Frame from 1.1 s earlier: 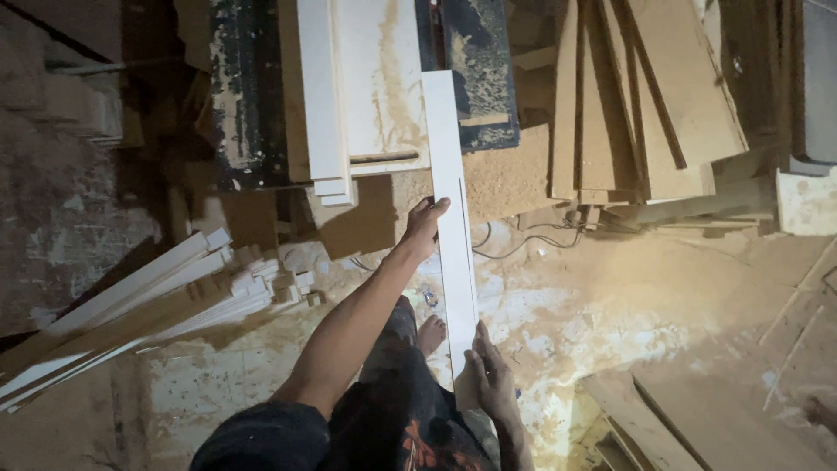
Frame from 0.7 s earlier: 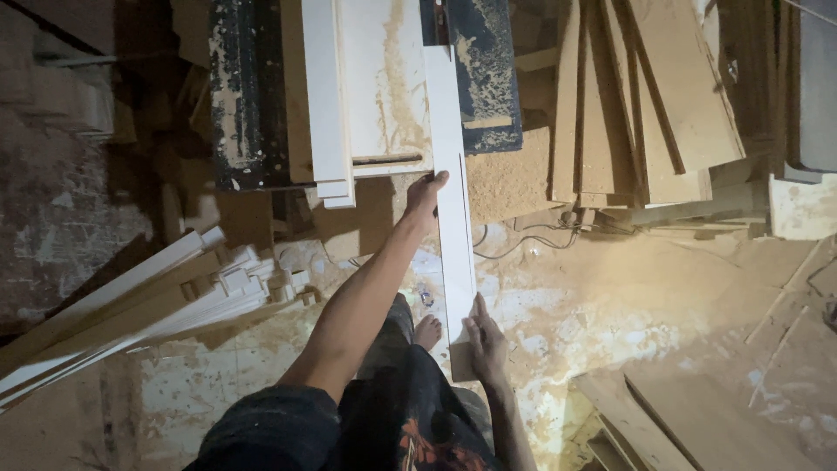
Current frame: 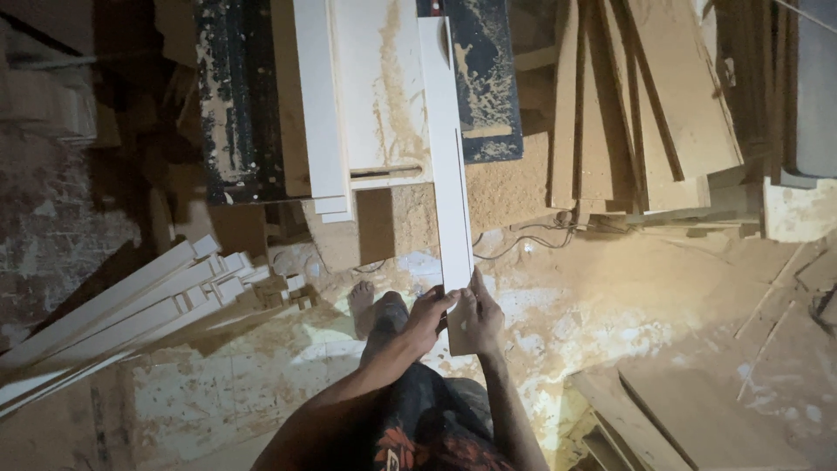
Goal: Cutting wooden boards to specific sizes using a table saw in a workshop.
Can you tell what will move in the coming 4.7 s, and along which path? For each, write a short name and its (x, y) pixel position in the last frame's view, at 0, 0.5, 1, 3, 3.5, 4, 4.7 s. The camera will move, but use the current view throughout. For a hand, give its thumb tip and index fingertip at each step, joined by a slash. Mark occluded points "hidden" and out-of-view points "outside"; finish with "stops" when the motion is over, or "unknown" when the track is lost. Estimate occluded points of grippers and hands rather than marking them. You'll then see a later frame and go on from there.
long narrow white board: (449, 186) (444, 155) (443, 135) (297, 83) stops
left hand: (463, 288)/(460, 287) (458, 259)/(454, 261) (457, 235)/(453, 242) (422, 212)/(408, 203) (413, 196)/(396, 188) (415, 182)/(406, 181) (361, 372)/(355, 371)
right hand: (467, 288)/(475, 266) (464, 260)/(473, 240) (467, 240)/(475, 221) unknown

